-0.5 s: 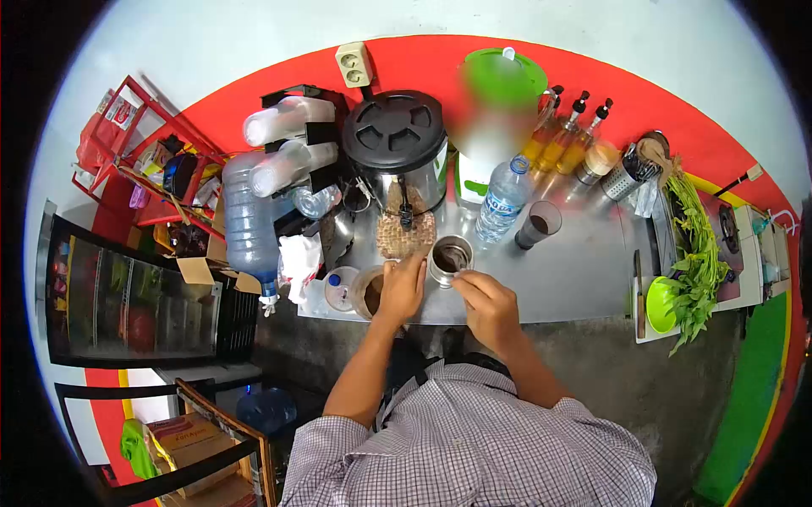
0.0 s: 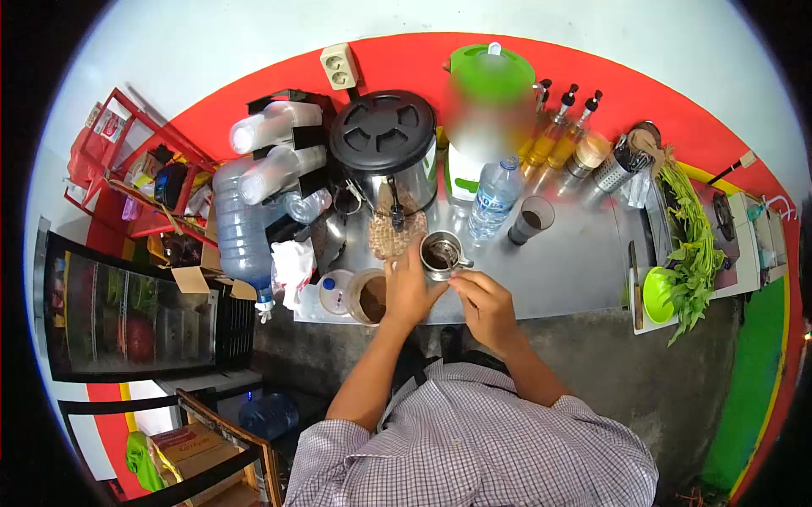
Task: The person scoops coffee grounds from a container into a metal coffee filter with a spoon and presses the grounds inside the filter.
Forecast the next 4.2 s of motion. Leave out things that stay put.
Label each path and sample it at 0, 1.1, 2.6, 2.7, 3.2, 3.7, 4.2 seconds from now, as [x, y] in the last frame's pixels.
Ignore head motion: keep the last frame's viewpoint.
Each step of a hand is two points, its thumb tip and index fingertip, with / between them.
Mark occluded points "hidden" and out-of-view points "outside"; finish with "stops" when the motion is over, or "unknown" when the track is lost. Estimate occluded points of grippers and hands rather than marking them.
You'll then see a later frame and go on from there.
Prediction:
left hand: [451, 283]/[421, 235] [445, 293]/[441, 252] [446, 290]/[433, 242] [442, 287]/[431, 249] [421, 276]/[431, 245] [414, 269]/[419, 242] [436, 289]/[422, 243]
right hand: [459, 292]/[452, 280] [472, 297]/[461, 284] [460, 310]/[449, 295] [459, 309]/[450, 293] [456, 306]/[449, 294] [455, 311]/[447, 296] [459, 306]/[450, 294]

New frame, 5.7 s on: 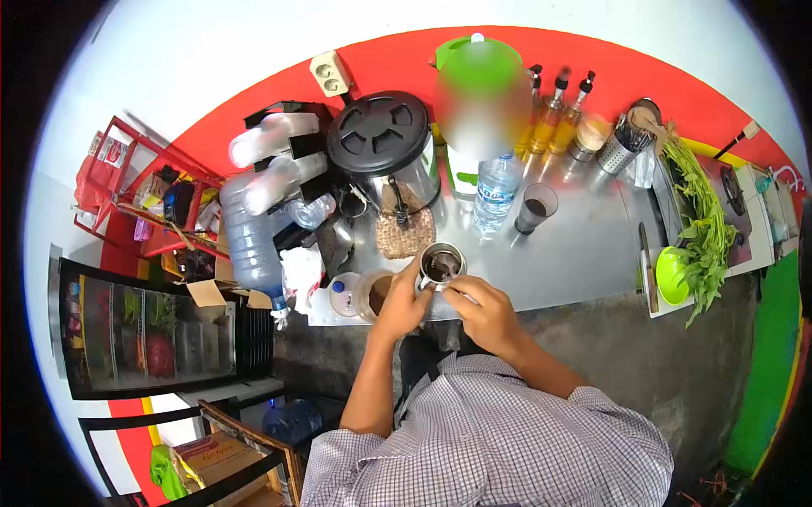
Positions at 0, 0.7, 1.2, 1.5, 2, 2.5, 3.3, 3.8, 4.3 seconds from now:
left hand: [430, 287]/[426, 244] [421, 269]/[433, 242] [425, 264]/[439, 244] [426, 265]/[442, 244] [426, 264]/[441, 243] [429, 259]/[443, 242] [439, 257]/[449, 250] [421, 266]/[419, 240] [458, 290]/[435, 246]
right hand: [460, 303]/[447, 288] [458, 313]/[443, 301] [457, 312]/[443, 299] [467, 298]/[456, 287] [470, 300]/[455, 289] [468, 304]/[452, 292] [478, 299]/[470, 290] [474, 302]/[462, 295] [467, 311]/[456, 298]

